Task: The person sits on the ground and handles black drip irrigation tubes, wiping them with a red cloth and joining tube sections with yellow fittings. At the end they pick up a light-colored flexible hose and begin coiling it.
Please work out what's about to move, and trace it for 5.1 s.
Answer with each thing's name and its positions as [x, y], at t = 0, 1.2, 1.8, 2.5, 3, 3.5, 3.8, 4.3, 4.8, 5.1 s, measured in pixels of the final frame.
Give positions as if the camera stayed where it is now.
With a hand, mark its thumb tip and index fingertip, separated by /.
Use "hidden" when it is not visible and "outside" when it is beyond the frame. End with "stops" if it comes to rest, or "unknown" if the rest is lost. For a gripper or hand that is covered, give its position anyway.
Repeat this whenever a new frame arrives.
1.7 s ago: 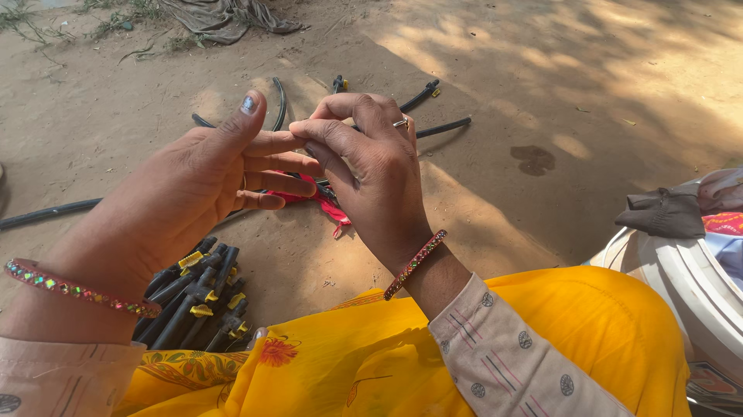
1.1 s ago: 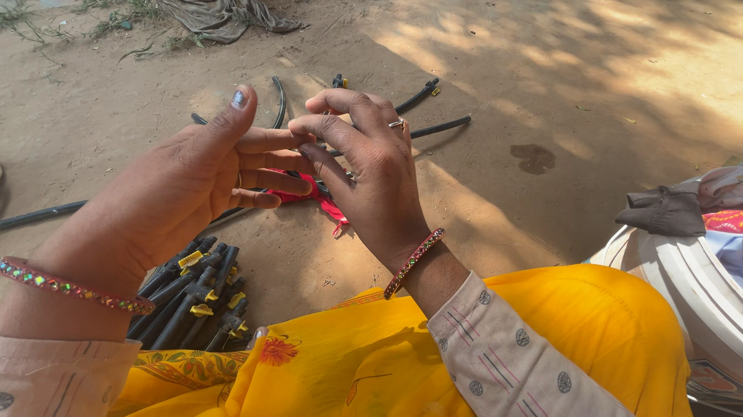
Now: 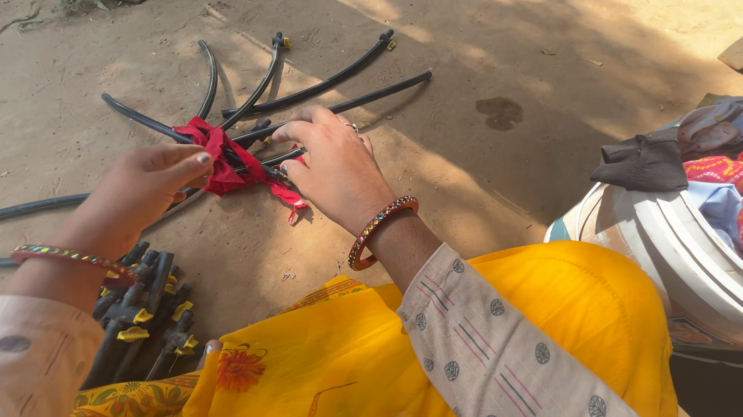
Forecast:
bundle of black tubes tied with red cloth: [230, 162] [201, 128] [215, 83] [177, 102] [239, 155] [247, 190] [258, 207] [245, 153] [303, 202] [311, 256]
black tube with yellow valve: [342, 107] [323, 129] outside outside outside outside outside outside outside outside
left hand: [201, 161]/[204, 160] [254, 152]/[257, 149] outside outside outside outside outside outside outside [118, 32]/[112, 1]
right hand: [290, 164]/[279, 139] [288, 153]/[287, 129] [279, 145]/[277, 119] [257, 142]/[257, 110] [236, 115]/[259, 76] [250, 103]/[241, 87] [242, 138]/[244, 106] [261, 93]/[268, 71] [262, 116]/[262, 37] [260, 156]/[255, 98]

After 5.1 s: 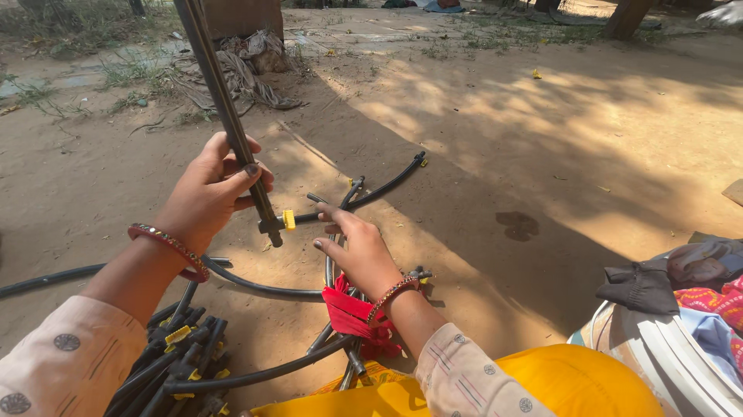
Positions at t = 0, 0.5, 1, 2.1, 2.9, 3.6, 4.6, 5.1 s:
bundle of black tubes tied with red cloth: [352, 315] [376, 306] stops
black tube with yellow valve: [223, 104] [148, 142] [187, 155] [205, 157] [248, 151] [231, 164] [231, 164] [194, 168]
left hand: [256, 169]/[256, 152] [198, 200]/[202, 185] [194, 188]/[220, 179] [225, 198]/[237, 190] [251, 217]/[256, 207] [256, 210]/[249, 178] [260, 213]/[263, 194] [243, 201]/[246, 192]
right hand: [318, 243]/[321, 204] [255, 296]/[254, 266] [225, 326]/[256, 311] [254, 290]/[282, 336] [281, 269]/[284, 291] [274, 286]/[285, 300] [271, 295]/[287, 304] [272, 302]/[286, 301]

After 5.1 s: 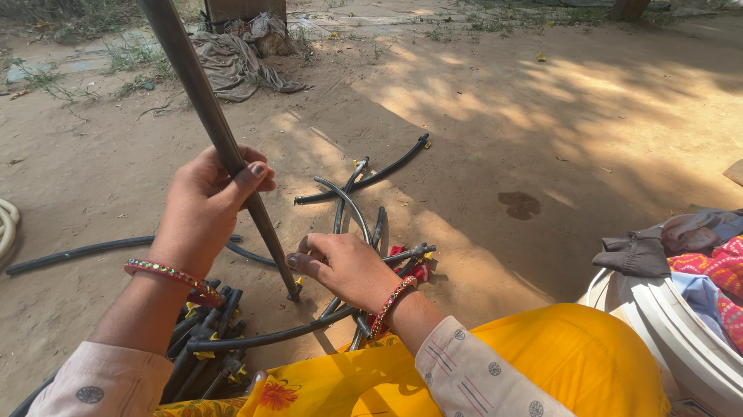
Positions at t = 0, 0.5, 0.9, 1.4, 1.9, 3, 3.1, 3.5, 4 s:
bundle of black tubes tied with red cloth: [392, 255] [392, 255] [392, 255] [392, 255] [392, 255] [392, 255] [392, 255] [392, 255] [361, 289]
black tube with yellow valve: [218, 133] [178, 162] [135, 152] [174, 250] [153, 312] [167, 309] [162, 315] [155, 327] [150, 327]
left hand: [263, 165]/[265, 157] [149, 122]/[164, 121] [233, 188]/[210, 216] [298, 263]/[285, 261] [261, 278]/[255, 274] [157, 331]/[159, 323] [158, 330]/[158, 322] [166, 327]/[154, 314] [304, 294]/[303, 260]
right hand: [291, 260]/[302, 262] [308, 258]/[307, 227] [314, 254]/[312, 240] [303, 266]/[299, 251] [308, 266]/[304, 238] [316, 270]/[310, 249] [317, 271]/[312, 250] [324, 269]/[320, 248] [370, 274]/[362, 256]

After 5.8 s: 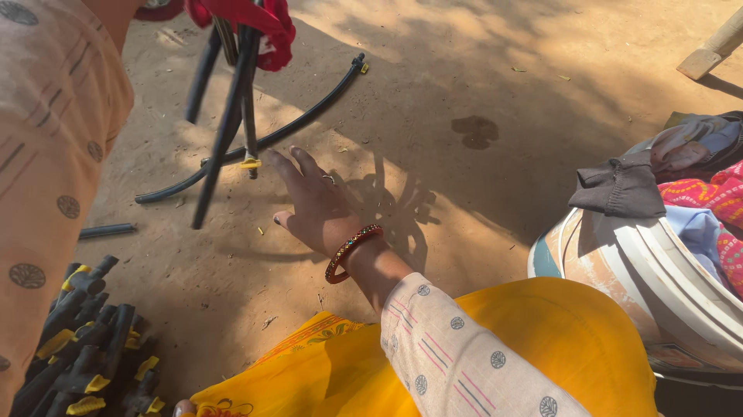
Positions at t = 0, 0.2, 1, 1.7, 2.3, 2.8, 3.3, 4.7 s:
black tube with yellow valve: hidden hidden outside [175, 221] [152, 194] outside [50, 190] [29, 183]
right hand: [277, 219]/[270, 151] [278, 224]/[272, 166] [230, 230]/[241, 215] [277, 247]/[253, 224] [239, 248]/[235, 216] [195, 269]/[194, 244] [222, 264]/[226, 207] [182, 263]/[219, 254]

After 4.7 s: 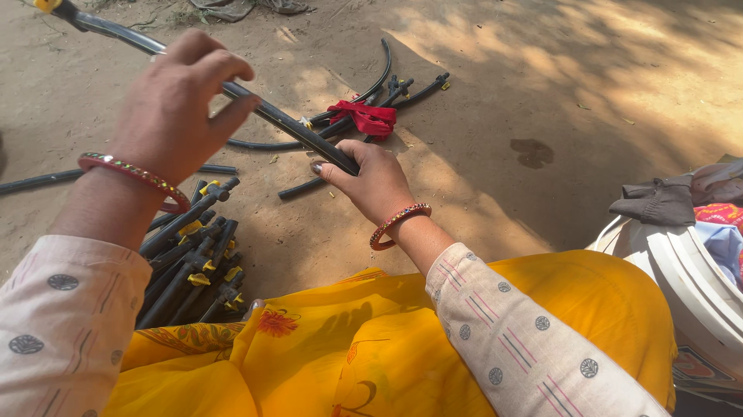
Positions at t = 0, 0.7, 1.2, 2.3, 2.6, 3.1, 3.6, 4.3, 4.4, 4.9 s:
black tube with yellow valve: [238, 93] [93, 178] [32, 224] [97, 75] [108, 93] [154, 116] [126, 150] [173, 227] [171, 228] [115, 275]
left hand: [260, 107]/[250, 88] [260, 163]/[251, 162] [160, 189]/[153, 179] outside outside/[7, 19] [89, 71]/[85, 73] [287, 197]/[285, 188] [169, 264]/[163, 255] [171, 265]/[163, 254] [219, 230]/[200, 212]
right hand: [313, 168]/[332, 173] [308, 198]/[309, 135] [298, 200]/[290, 144] [298, 210]/[290, 166] [295, 213]/[286, 165] [287, 211]/[284, 175] [291, 206]/[292, 193] [289, 217]/[281, 185] [289, 219]/[281, 188] [297, 219]/[287, 191]

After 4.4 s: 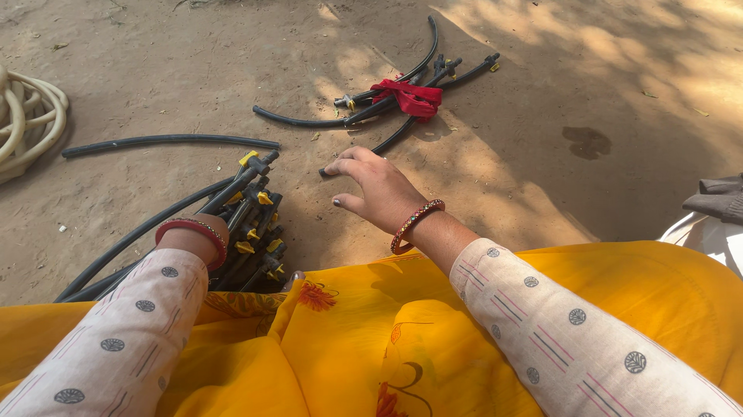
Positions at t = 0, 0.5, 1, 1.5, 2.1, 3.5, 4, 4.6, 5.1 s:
bundle of black tubes tied with red cloth: [407, 98] [407, 98] [407, 98] [407, 98] [407, 98] [407, 98] [412, 95] [387, 75] [351, 81]
black tube with yellow valve: [211, 207] [160, 249] stops
curved black tube with yellow valve: [392, 139] [392, 139] [392, 139] [392, 139] [392, 139] [401, 124] [352, 56] outside [273, 56]
left hand: [216, 243]/[208, 232] [262, 211]/[244, 193] [300, 215]/[284, 193] [351, 199]/[344, 186] [373, 210]/[368, 188] [360, 151]/[346, 155] [294, 77]/[257, 90] [195, 24]/[175, 21] [211, 89]/[200, 85]
right hand: [334, 203]/[328, 172] [341, 204]/[332, 176] [370, 231]/[360, 210] [392, 205]/[383, 190] [393, 202]/[386, 195] [388, 197]/[379, 179] [384, 178]/[382, 157] [385, 161]/[390, 112] [381, 169]/[375, 141]

